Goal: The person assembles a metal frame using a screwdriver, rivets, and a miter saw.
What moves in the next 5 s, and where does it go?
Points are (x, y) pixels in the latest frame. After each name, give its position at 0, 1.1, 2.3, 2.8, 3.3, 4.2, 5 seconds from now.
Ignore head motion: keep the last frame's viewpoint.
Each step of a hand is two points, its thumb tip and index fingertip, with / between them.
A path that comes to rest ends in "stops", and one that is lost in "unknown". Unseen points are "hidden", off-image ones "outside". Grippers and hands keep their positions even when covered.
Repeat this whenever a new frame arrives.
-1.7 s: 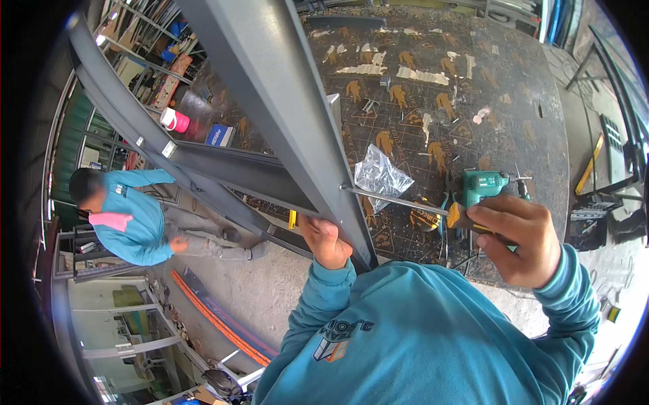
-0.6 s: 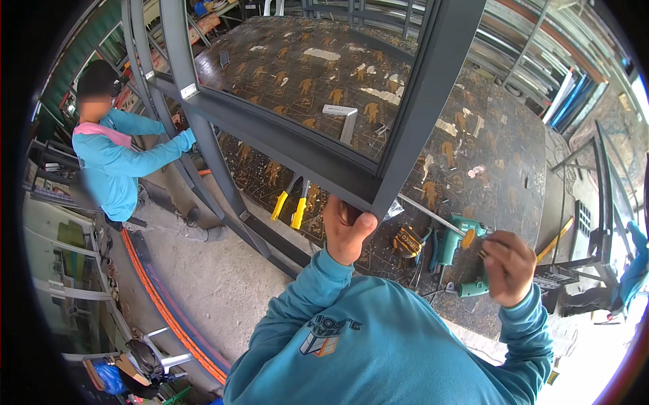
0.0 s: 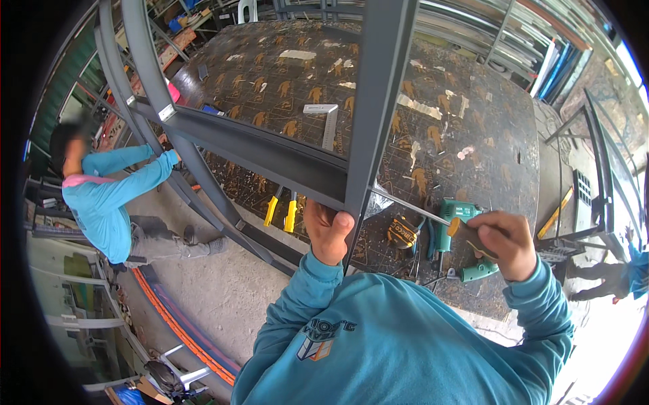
yellow-handled screwdriver: (448, 224) (420, 259) (439, 249) (437, 252) (471, 211) (388, 209) (388, 209)
yellow and black tape measure: (403, 233) (403, 233) (403, 233) (403, 233) (403, 233) (402, 280) (321, 307)
large dark gray metal frame: (259, 152) (196, 127) (217, 160) (238, 160) (248, 148) (172, 116) (172, 116)
left hand: (345, 217)/(331, 176) (291, 213)/(299, 173) (341, 220)/(294, 204) (310, 215)/(318, 199) (330, 212)/(329, 177) (338, 260)/(339, 240) (249, 43)/(260, 14)
right hand: (481, 231)/(470, 224) (439, 282)/(441, 266) (463, 269)/(461, 250) (469, 269)/(462, 256) (488, 234)/(484, 212) (396, 298)/(419, 260) (310, 308)/(331, 301)

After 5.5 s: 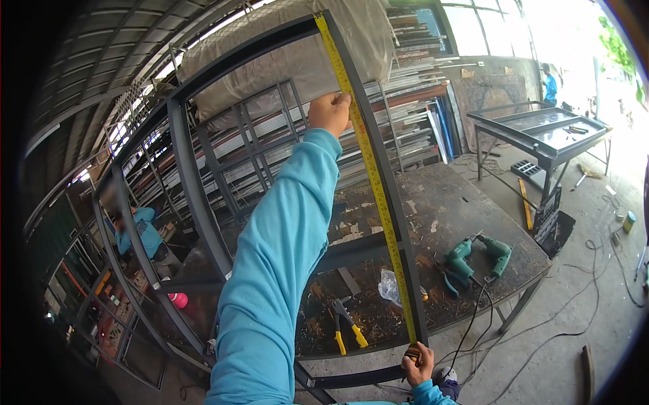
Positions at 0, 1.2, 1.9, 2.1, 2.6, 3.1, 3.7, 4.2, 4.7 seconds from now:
yellow and black tape measure: (414, 354) (413, 337) (413, 337) (415, 343) (462, 321) (423, 293) (429, 296) stops
left hand: (345, 95)/(350, 103) (329, 86)/(330, 87) (330, 83)/(331, 85) (331, 104)/(331, 105) (363, 318)/(364, 320) (381, 358)/(377, 362) (386, 362)/(382, 365) (369, 336)/(353, 336) (348, 339)/(344, 354)
right hand: (406, 359)/(418, 345) (397, 341)/(415, 330) (397, 340)/(415, 329) (400, 351)/(417, 333) (460, 325)/(468, 314) (422, 306)/(421, 293) (409, 288)/(408, 286) (399, 286)/(393, 285) (404, 274)/(400, 272)

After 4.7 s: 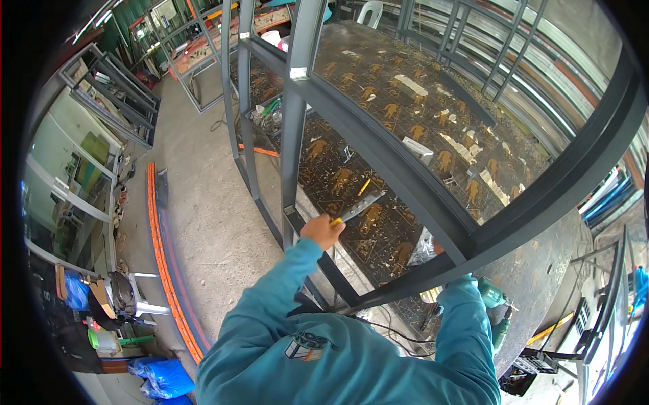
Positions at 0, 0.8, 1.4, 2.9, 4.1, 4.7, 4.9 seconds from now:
yellow-handled rivet gun: (350, 213) (279, 217) (275, 250) (196, 232) (203, 178) (213, 191) (220, 165)
left hand: (344, 224)/(327, 229) (284, 235)/(276, 239) (281, 267)/(275, 267) (207, 246)/(203, 254) (224, 182)/(231, 189) (292, 104)/(299, 101) (312, 93)/(317, 92)
right hand: (450, 238)/(451, 232) (500, 290)/(502, 289) (506, 324)/(516, 326) (313, 255)/(319, 253) (238, 197)/(261, 182) (248, 226)/(304, 212) (250, 210)/(312, 204)

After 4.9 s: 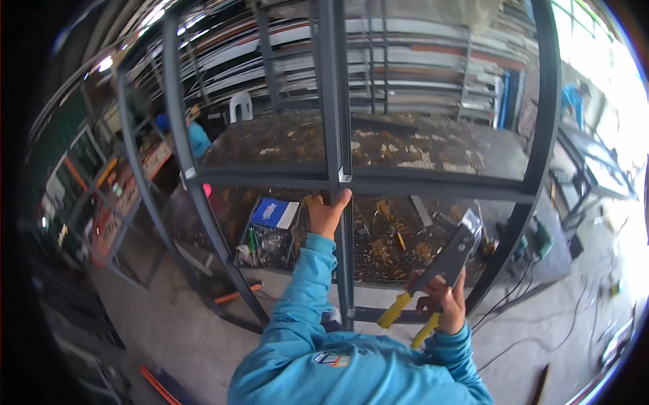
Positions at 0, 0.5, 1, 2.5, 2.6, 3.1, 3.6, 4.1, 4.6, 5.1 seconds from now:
yellow-handled rivet gun: (434, 275) (394, 250) (385, 234) (370, 211) (371, 211) (373, 215) (371, 214) (353, 217) (358, 242) (327, 228)
large dark gray metal frame: (340, 182) (340, 179) (340, 180) (338, 179) (338, 179) (337, 177) (338, 178) (341, 181) (342, 200) (344, 184)
left hand: (348, 190)/(337, 190) (345, 188)/(332, 182) (352, 194)/(334, 183) (354, 188)/(339, 184) (354, 188)/(339, 183) (353, 189)/(336, 185) (351, 189)/(338, 187) (366, 194)/(343, 186) (357, 206)/(334, 192) (356, 220)/(340, 208)
right hand: (452, 290)/(459, 253) (407, 275)/(417, 244) (394, 241)/(399, 221) (387, 211)/(387, 201) (387, 211)/(386, 200) (378, 216)/(382, 199) (375, 229)/(378, 196) (379, 216)/(378, 198) (385, 207)/(376, 196) (398, 214)/(400, 189)

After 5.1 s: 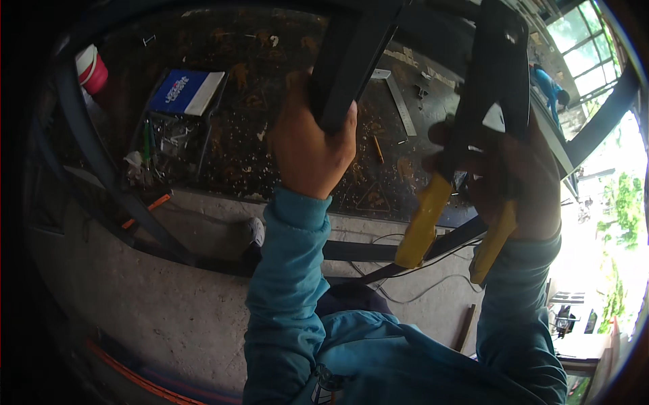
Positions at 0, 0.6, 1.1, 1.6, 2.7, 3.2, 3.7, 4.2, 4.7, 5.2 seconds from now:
yellow-handled rivet gun: (479, 142) (388, 192) (450, 102) stops
large dark gray metal frame: (360, 25) (368, 27) (353, 40) (353, 57) outside outside outside (376, 21) (351, 59) (355, 47)
left hand: (356, 107)/(323, 76) (297, 80)/(334, 40) (310, 97)/(335, 83) (329, 125)/(347, 95) (321, 100)/(366, 47) (337, 77)/(365, 55) (338, 94)/(371, 55) (348, 92)/(376, 40) (307, 171)/(342, 127) (264, 168)/(315, 148)
right hand: (514, 136)/(493, 82) (392, 189)/(393, 178) (561, 146)/(544, 129) (552, 146)/(543, 137) (555, 156)/(542, 141) unknown

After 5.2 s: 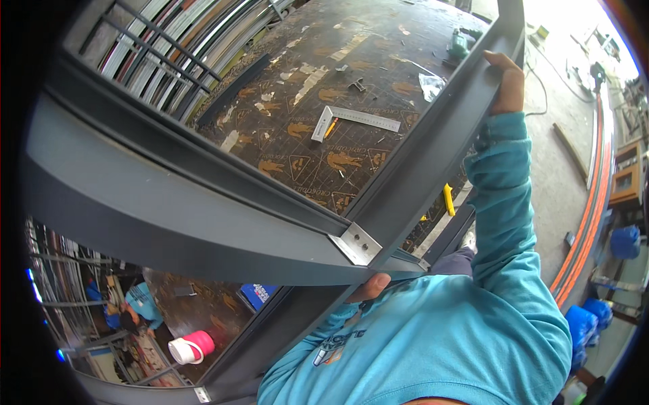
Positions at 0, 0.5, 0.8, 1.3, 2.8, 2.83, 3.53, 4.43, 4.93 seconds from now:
large dark gray metal frame: (355, 255) (321, 258) (303, 262) (298, 264) (165, 248) (162, 252) (189, 211) (312, 235) (308, 238)
left hand: (384, 303)/(383, 253) (345, 291)/(324, 237) (315, 353)/(281, 341) (384, 289)/(315, 175) (321, 94)/(229, 31) (318, 91)/(228, 30) (315, 103)/(260, 68) (355, 133)/(310, 108) (362, 146)/(311, 102)
right hand: (488, 50)/(476, 53) (450, 156)/(427, 139) (400, 225)/(374, 214) (362, 220)/(336, 200) (379, 244)/(368, 223) (382, 246)/(371, 225) (387, 267)/(387, 242) (383, 266)/(389, 246) (380, 273)/(386, 247)

